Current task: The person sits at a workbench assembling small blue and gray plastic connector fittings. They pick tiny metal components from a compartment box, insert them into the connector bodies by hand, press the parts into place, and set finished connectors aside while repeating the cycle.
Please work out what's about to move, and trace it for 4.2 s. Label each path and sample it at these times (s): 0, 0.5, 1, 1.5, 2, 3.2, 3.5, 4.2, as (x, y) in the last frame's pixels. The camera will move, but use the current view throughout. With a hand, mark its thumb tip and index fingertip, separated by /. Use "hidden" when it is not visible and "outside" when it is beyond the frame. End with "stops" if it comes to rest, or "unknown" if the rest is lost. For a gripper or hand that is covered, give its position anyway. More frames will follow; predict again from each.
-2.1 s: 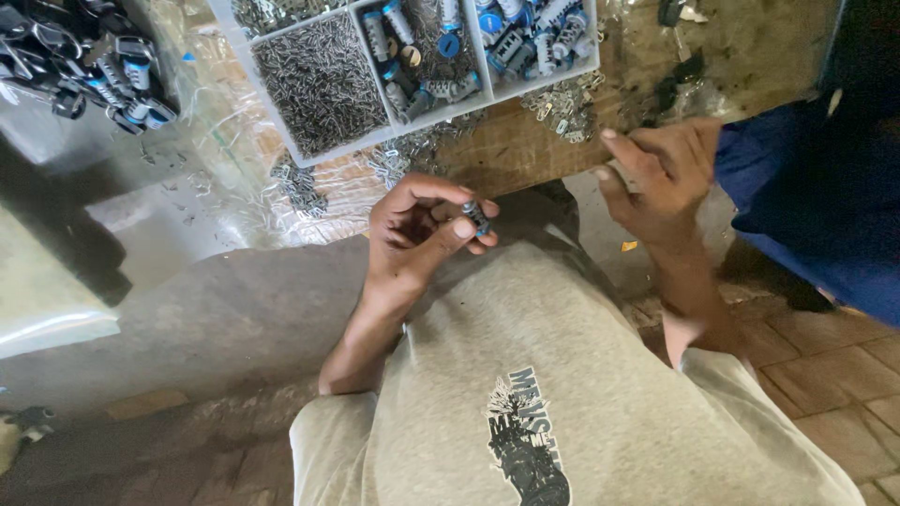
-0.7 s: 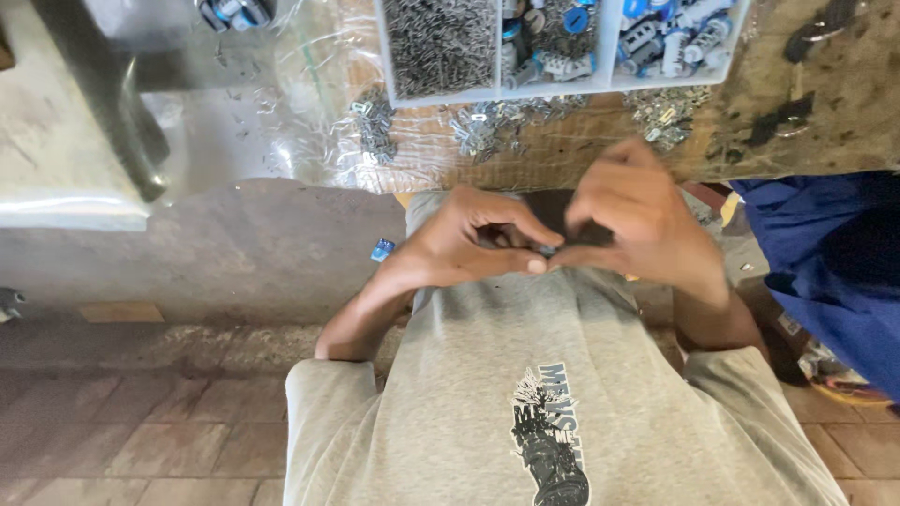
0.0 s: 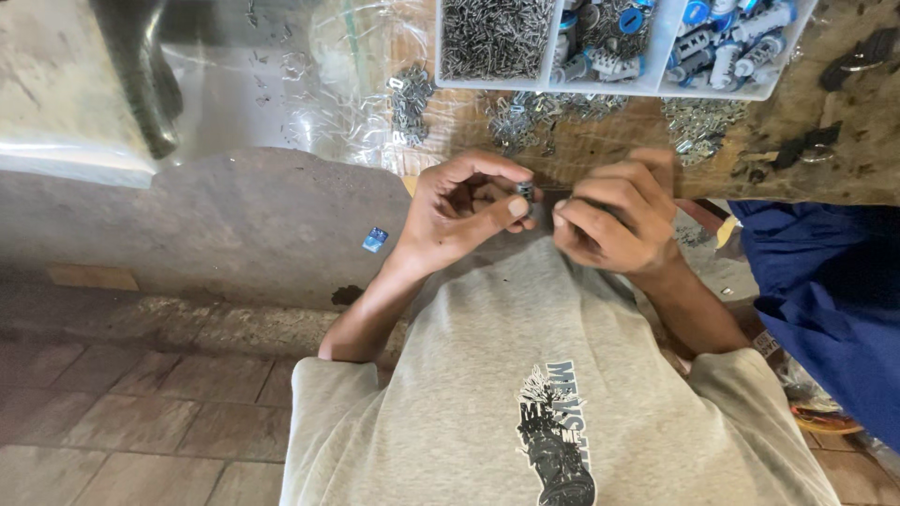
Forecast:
gray slotted cylinder with blue cap: (525, 197) (535, 194) (542, 209) (519, 190) (519, 186) (396, 153) (372, 161) (445, 189)
left hand: (518, 204)/(521, 177) (527, 203)/(533, 173) (537, 217)/(542, 193) (513, 208)/(522, 181) (514, 197)/(520, 171) (391, 152)/(377, 134) (364, 161)/(352, 143) (436, 192)/(437, 167)
right hand: (561, 202)/(563, 204) (538, 197)/(558, 221) (537, 222)/(561, 237) (546, 201)/(551, 178) (551, 191)/(551, 187) (510, 176)/(509, 140) (436, 177)/(441, 125) (446, 182)/(450, 179)

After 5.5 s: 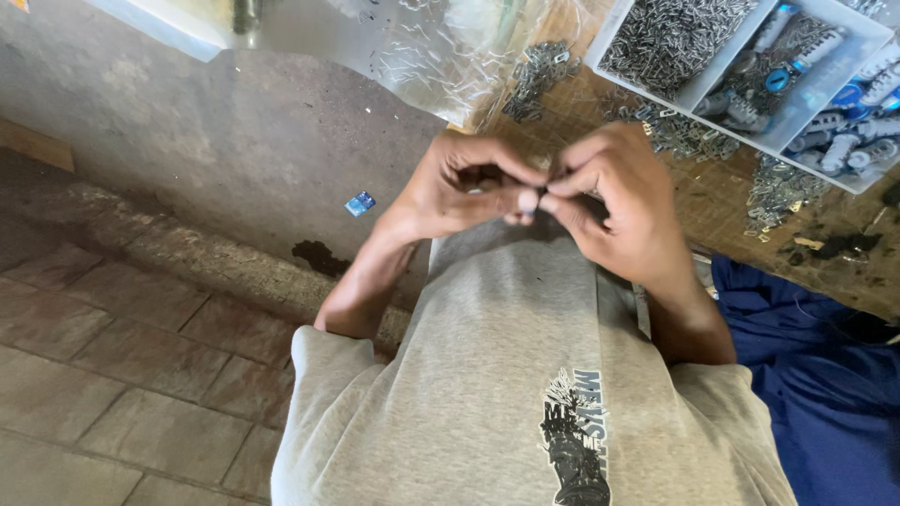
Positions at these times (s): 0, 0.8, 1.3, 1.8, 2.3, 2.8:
gray slotted cylinder with blue cap: (539, 197) (536, 181) (571, 253) (608, 212) (630, 233) (635, 223)
key with black head: (837, 246) (837, 246) (837, 246) (820, 271) (757, 252) (676, 227)
left hand: (527, 199)/(538, 183) (528, 180)/(535, 156) (561, 246)/(574, 230) (605, 227)/(599, 200) (629, 247)/(637, 221) (636, 234)/(644, 203)
right hand: (539, 203)/(567, 190) (563, 191)/(575, 195) (571, 257)/(603, 248) (818, 262)/(848, 271) (671, 238)/(658, 229) (711, 279)/(680, 249)

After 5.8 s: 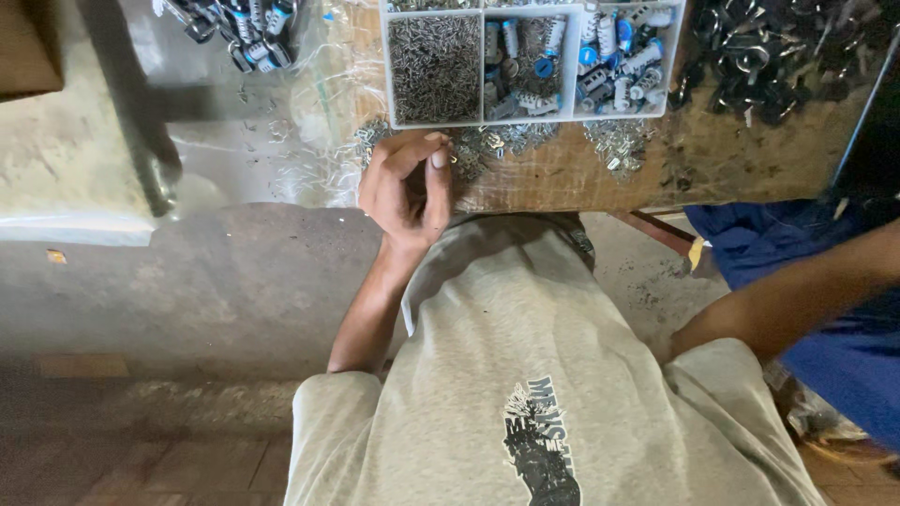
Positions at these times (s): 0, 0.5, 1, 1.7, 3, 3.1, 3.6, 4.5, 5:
gray slotted cylinder with blue cap: hidden hidden hidden hidden (415, 117) (413, 116) (428, 108) (448, 106) (446, 107)
round tan plastic sieve basket: hidden (476, 53) (188, 140) outside outside stops
left hand: (439, 144)/(431, 139) (465, 143)/(454, 136) outside outside (429, 136)/(416, 110) (430, 132)/(413, 107) (436, 122)/(423, 91) (435, 114)/(434, 76) (433, 115)/(431, 78)

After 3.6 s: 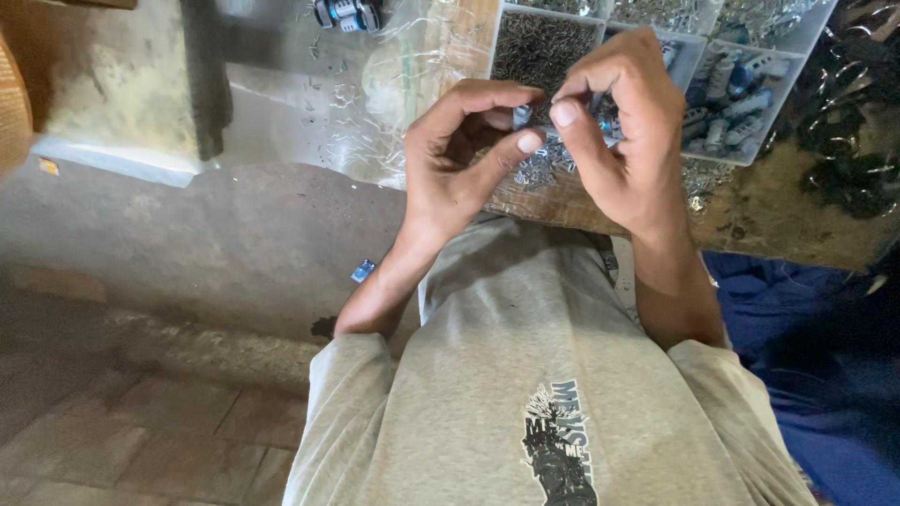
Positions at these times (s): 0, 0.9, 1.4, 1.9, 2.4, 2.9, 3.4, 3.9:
gray slotted cylinder with blue cap: (522, 118) (541, 119) (537, 119) (497, 101) (515, 105) (524, 102) (530, 110) (508, 111)
left hand: (525, 133)/(522, 100) (526, 124)/(534, 87) (522, 124)/(530, 88) (485, 110)/(482, 82) (504, 113)/(503, 85) (512, 114)/(511, 85) (523, 120)/(524, 90) (496, 115)/(495, 91)
right hand: (560, 98)/(575, 96) (561, 110)/(572, 113) (553, 113)/(566, 118) (554, 89)/(567, 76) (561, 74)/(585, 80) (552, 90)/(560, 97) (544, 98)/(565, 107) (542, 91)/(563, 84)

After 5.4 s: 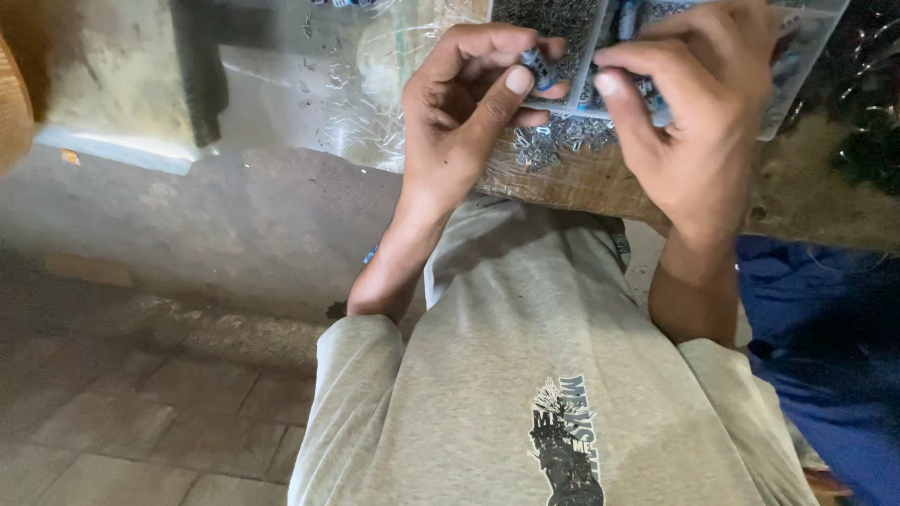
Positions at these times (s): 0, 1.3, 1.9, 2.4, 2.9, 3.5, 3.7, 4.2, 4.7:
gray slotted cylinder with blue cap: (537, 67) (539, 87) (528, 90) (569, 201) (573, 214) (598, 233) (611, 239) (626, 240) (616, 233)
key with black head: hidden hidden hidden (855, 182) (803, 199) (818, 185) stops
left hand: (519, 77)/(519, 47) (528, 98)/(527, 63) (504, 90)/(509, 68) (561, 204)/(556, 171) (567, 217)/(567, 188) (589, 238)/(599, 212) (597, 244)/(609, 216) (616, 255)/(631, 231) (608, 246)/(622, 222)
right hand: (613, 83)/(615, 65) (573, 87)/(577, 87) (898, 150)/(880, 137) (852, 220)/(845, 191) (759, 225)/(795, 197) (669, 228)/(689, 234) (647, 249)/(671, 254) (622, 257)/(656, 275) (660, 231)/(683, 217)

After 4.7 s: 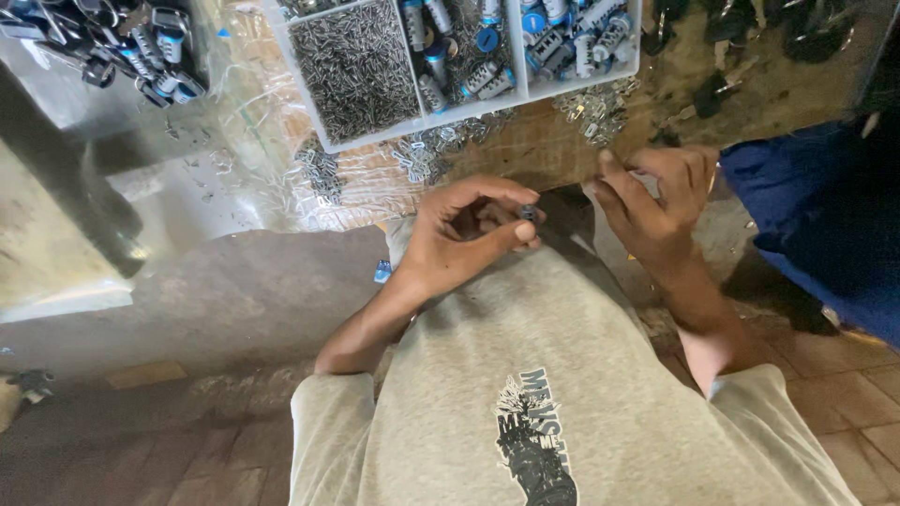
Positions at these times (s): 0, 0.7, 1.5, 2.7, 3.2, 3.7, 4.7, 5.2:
gray slotted cylinder with blue cap: (527, 215) (534, 210) (516, 213) (469, 217) (484, 223) (423, 221) (358, 233) (380, 255)
left hand: (524, 231)/(530, 202) (527, 222)/(534, 194) (512, 225)/(518, 198) (462, 223)/(459, 202) (480, 228)/(482, 204) (416, 215)/(410, 196) (349, 237)/(343, 212) (374, 260)/(375, 238)
right hand: (586, 186)/(600, 166) (532, 216)/(570, 230) (559, 191)/(563, 195) (512, 206)/(506, 197) (483, 233)/(495, 235) (508, 225)/(506, 181) (388, 216)/(393, 214) (368, 260)/(386, 234)

